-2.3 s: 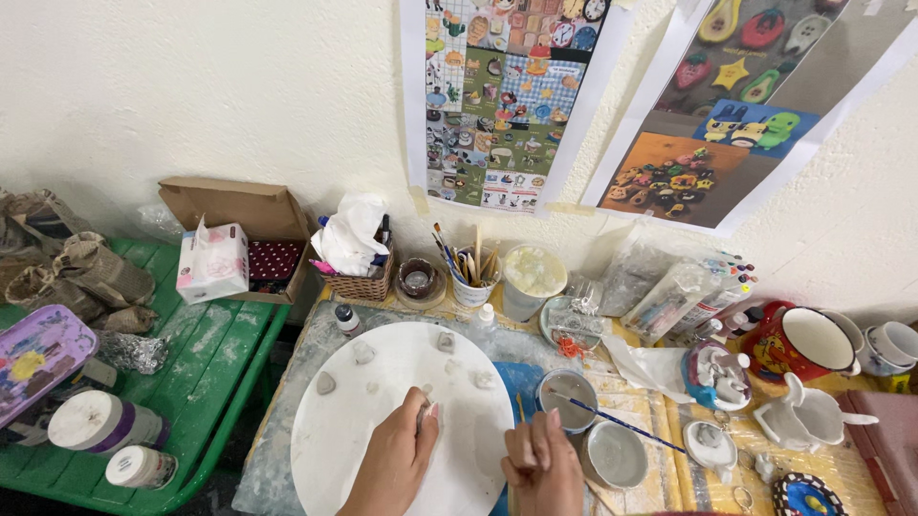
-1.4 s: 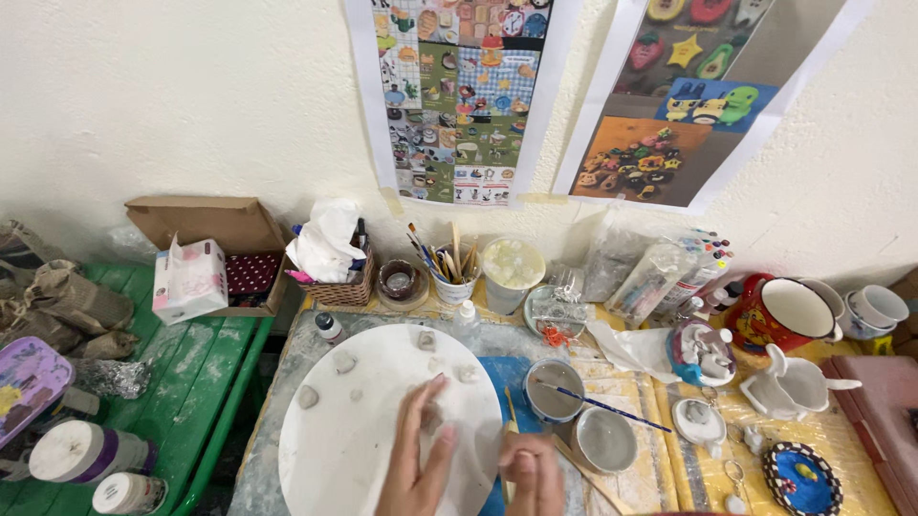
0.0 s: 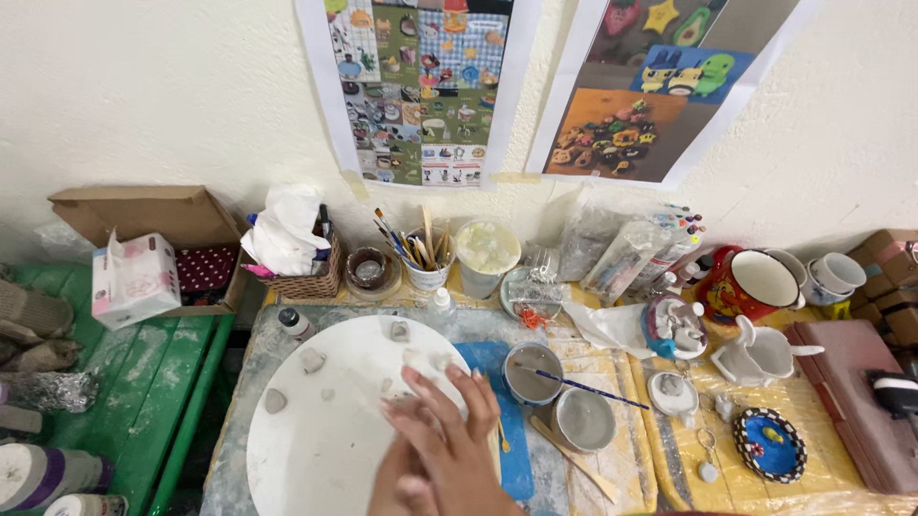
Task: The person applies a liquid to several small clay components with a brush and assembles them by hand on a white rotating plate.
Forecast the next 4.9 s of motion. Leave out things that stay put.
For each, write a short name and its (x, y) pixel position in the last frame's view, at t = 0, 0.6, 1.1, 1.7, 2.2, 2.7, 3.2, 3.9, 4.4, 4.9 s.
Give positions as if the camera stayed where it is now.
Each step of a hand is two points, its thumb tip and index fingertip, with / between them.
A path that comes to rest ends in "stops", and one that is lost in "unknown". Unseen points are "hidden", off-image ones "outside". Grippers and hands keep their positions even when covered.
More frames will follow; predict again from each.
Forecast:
small grey clay piece: hidden hidden (441, 464) (444, 464) (458, 426) (444, 423) (449, 429) (469, 423) (440, 446) (447, 440)
dark grey clay lump: hidden (410, 414) hidden hidden hidden hidden hidden hidden (544, 430) hidden
round yellow-green sponge: hidden hidden (506, 404) (482, 364) (485, 382) (487, 376) (499, 377) stops
left hand: (380, 430)/(415, 389) (377, 422)/(392, 418) (418, 434)/(438, 456) (427, 439)/(447, 471) (473, 428)/(461, 418) (456, 427)/(445, 414) (465, 436)/(445, 415) (460, 438)/(468, 398) (432, 432)/(450, 387) (448, 434)/(451, 387)
right hand: (399, 471)/(394, 409) (416, 438)/(420, 402) (416, 483)/(450, 447) (461, 454)/(459, 461) (513, 408)/(491, 419) (488, 407)/(484, 413) (465, 440)/(480, 419) (488, 428)/(492, 425) (518, 426)/(530, 426) (510, 459)/(528, 448)

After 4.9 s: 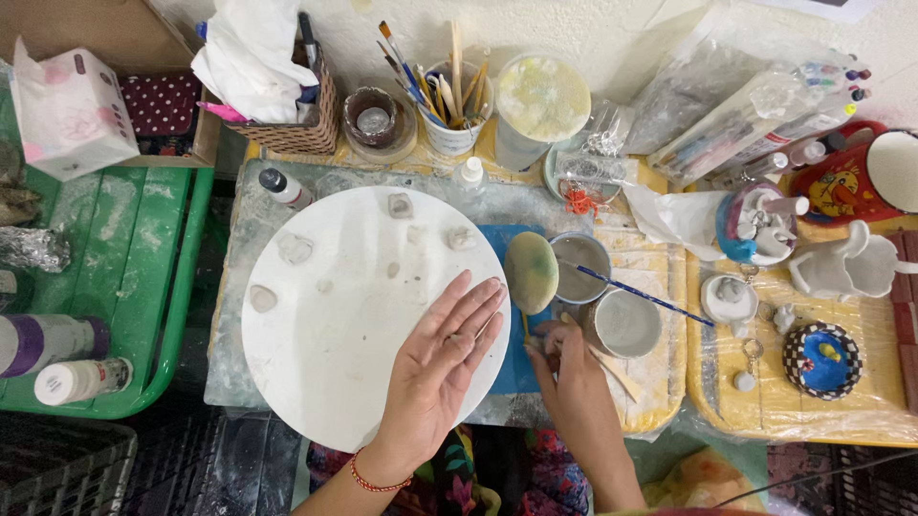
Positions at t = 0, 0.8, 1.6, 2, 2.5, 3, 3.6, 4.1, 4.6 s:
small grey clay piece: (462, 341) hidden (482, 369) (460, 375) (479, 356) (472, 353) (497, 358) (537, 388) (574, 329)
round yellow-green sponge: (531, 272) (531, 272) (531, 272) (537, 248) (553, 99) (549, 108) stops
left hand: (464, 336)/(468, 275) (456, 342)/(494, 277) (473, 353)/(489, 321) (460, 355)/(465, 337) (472, 347)/(489, 320) (477, 337)/(468, 271) (473, 336)/(518, 281) (519, 372)/(524, 385) (496, 328)/(520, 335)
right hand: (530, 351)/(553, 343) (476, 398)/(495, 353) (540, 311)/(577, 282) (554, 268)/(578, 254) (546, 154)/(571, 124) (509, 282)/(524, 237) (485, 380)/(508, 325) (548, 379)/(547, 372) (574, 330)/(584, 317)

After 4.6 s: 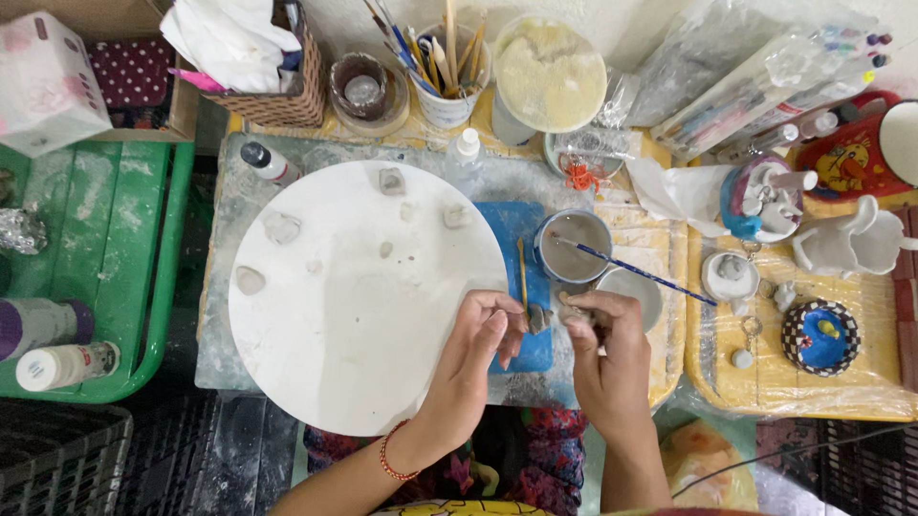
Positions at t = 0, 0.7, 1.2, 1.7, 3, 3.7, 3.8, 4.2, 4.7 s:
small grey clay piece: (574, 314) (503, 335) (505, 351) (526, 346) (533, 339) (530, 356) (528, 356) (496, 321) (498, 319)
blue paintbrush: (638, 271) (638, 271) (626, 283) (683, 295) (685, 279) (664, 281) (686, 288) (726, 333) (701, 320)
left hand: (495, 315)/(519, 322) (501, 320)/(530, 316) (500, 322)/(513, 355) (535, 353)/(544, 323) (531, 349)/(552, 331) (540, 363)/(548, 370) (537, 361)/(544, 373) (502, 322)/(514, 345) (501, 318)/(514, 337)
right hand: (574, 315)/(585, 301) (643, 292)/(683, 267) (629, 293)/(636, 286) (710, 292)/(689, 301) (701, 272)/(684, 273) (668, 287)/(672, 284) (713, 289)/(707, 291) (748, 334)/(729, 334) (699, 317)/(694, 320)

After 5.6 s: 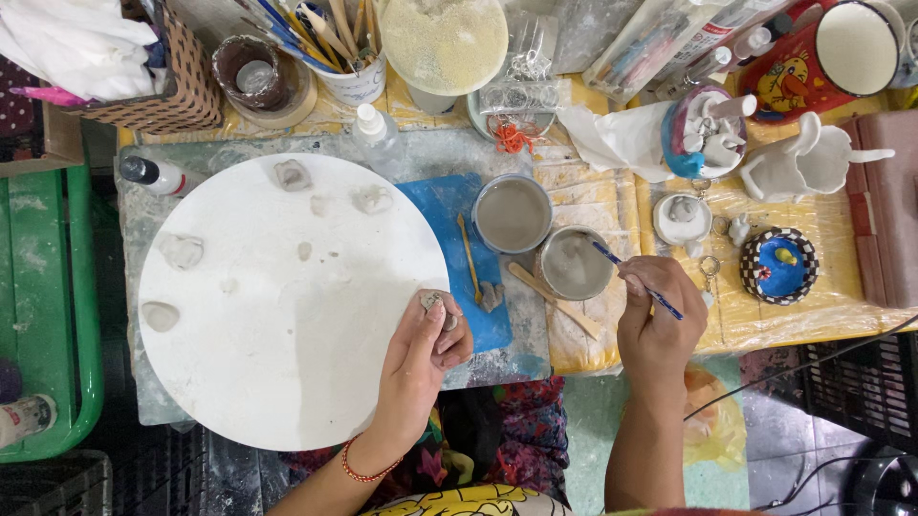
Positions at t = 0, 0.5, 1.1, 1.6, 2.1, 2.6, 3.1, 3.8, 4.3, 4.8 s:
small grey clay piece: (435, 305) (440, 332) (420, 324) (431, 326) (432, 325) (439, 321) (461, 301) (470, 317) (470, 318) (466, 324)
blue paintbrush: (631, 275) (633, 276) (654, 288) (644, 280) (635, 282) (679, 320) (598, 266) (652, 283) (634, 279) (633, 278)
left hand: (435, 304)/(453, 321) (413, 303)/(442, 339) (395, 303)/(431, 338) (406, 304)/(439, 336) (406, 305)/(438, 334) (413, 309)/(451, 317) (457, 318)/(472, 282) (467, 332)/(484, 301) (469, 333)/(485, 306) (469, 335)/(486, 321)
right hand: (633, 267)/(635, 270) (633, 267)/(634, 270) (666, 282)/(656, 279) (655, 276)/(647, 270) (641, 279)/(641, 274) (722, 339)/(705, 312) (610, 265)/(608, 261) (668, 276)/(662, 282) (636, 267)/(641, 272) (632, 265)/(639, 273)

